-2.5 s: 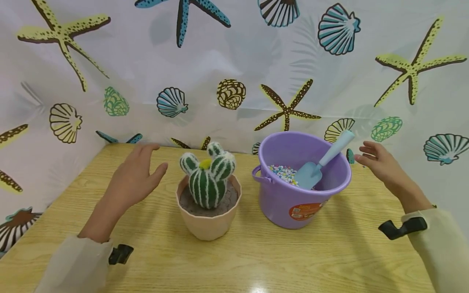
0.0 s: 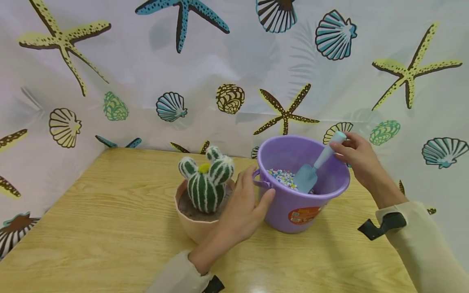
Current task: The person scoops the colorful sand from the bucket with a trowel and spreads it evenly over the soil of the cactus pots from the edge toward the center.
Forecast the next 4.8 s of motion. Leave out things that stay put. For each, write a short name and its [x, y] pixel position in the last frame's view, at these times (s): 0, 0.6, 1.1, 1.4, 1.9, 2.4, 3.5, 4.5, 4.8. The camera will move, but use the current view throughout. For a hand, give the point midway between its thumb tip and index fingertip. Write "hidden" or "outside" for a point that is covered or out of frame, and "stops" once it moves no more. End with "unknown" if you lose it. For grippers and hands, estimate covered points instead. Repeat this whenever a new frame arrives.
light blue plastic trowel: [317, 165] [316, 164] [317, 158] [315, 160] [315, 160] [316, 160] [317, 160] [303, 167] [302, 167]
right hand: [309, 139] [304, 140] [307, 133] [307, 134] [306, 136] [308, 136] [308, 135] [295, 140] [294, 141]

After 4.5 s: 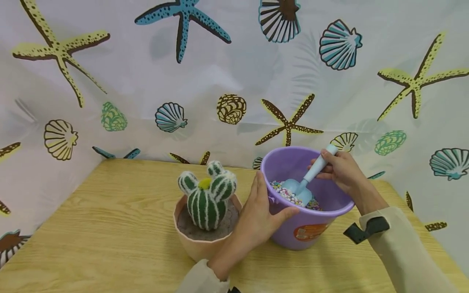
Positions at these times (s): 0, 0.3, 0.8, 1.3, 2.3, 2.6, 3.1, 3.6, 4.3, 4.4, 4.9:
light blue plastic trowel: [308, 178] [307, 178] [317, 178] stops
purple plastic bucket of colorful sand: [306, 197] [306, 197] [315, 196] stops
left hand: [262, 182] [261, 182] [271, 181] [270, 180] [269, 193] [264, 199] [252, 215] [233, 226] [196, 231] [192, 230] [176, 219]
right hand: [299, 151] [298, 151] [306, 150] [308, 151] [309, 150] [309, 150] [308, 150] [308, 150] [309, 149] stops

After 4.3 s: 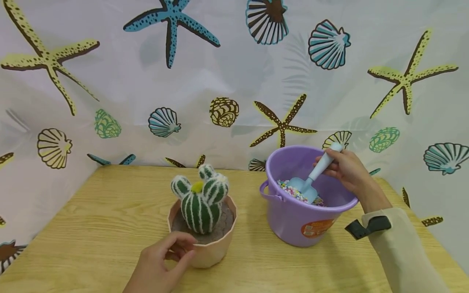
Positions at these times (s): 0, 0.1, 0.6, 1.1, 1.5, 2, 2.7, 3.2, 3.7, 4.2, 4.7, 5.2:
light blue plastic trowel: [313, 176] [312, 176] [313, 175] [315, 174] [318, 169] [323, 163] [322, 152] [311, 153] [299, 159] [285, 165] [276, 171] [270, 174]
left hand: [189, 235] [186, 234] [169, 224] [171, 217] [173, 215] unknown
right hand: [302, 149] [303, 150] [304, 148] [308, 146] [316, 143] [323, 139] [324, 132] [316, 133] [306, 137] [293, 142] [284, 145] [276, 147]

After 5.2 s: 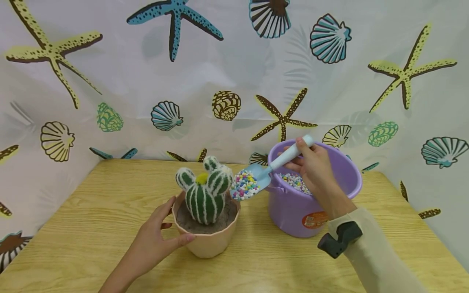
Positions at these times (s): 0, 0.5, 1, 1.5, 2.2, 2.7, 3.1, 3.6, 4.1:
light blue plastic trowel: [272, 167] [267, 169] [263, 170] [261, 170] [265, 170] [270, 168] [277, 167] [289, 164] [300, 160]
left hand: [178, 205] [178, 206] [178, 205] [178, 205] [178, 205] [175, 211] [178, 219] [186, 225] [208, 230]
right hand: [277, 141] [270, 141] [265, 141] [261, 140] [267, 140] [276, 139] [285, 137] [296, 134] [308, 130]

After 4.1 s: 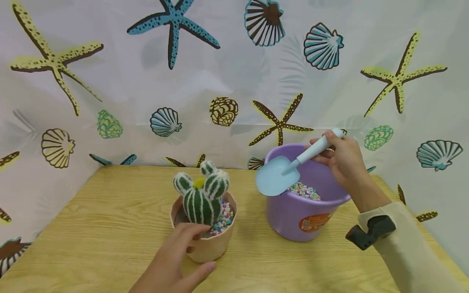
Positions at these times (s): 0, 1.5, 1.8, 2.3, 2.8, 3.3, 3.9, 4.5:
light blue plastic trowel: [296, 163] [326, 165] [327, 164] [326, 165] [320, 165] [318, 166] stops
left hand: [205, 234] [257, 204] [263, 196] [265, 183] [263, 179] stops
right hand: [304, 134] [327, 138] [325, 138] [311, 140] [300, 143] [300, 146] [302, 146] [304, 144]

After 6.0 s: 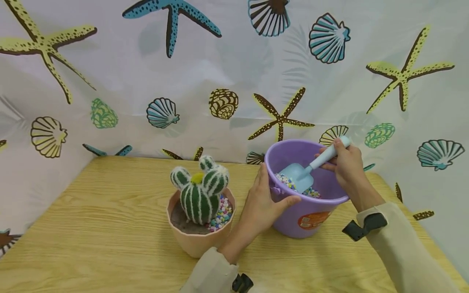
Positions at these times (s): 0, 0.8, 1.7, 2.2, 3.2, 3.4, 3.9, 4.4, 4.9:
light blue plastic trowel: [311, 167] [314, 164] [315, 157] [315, 156] [314, 155] [312, 155] [303, 156] [293, 159] [284, 161]
right hand: [311, 141] [318, 142] [320, 139] [321, 138] [321, 137] [320, 138] [311, 139] [303, 139] [294, 141]

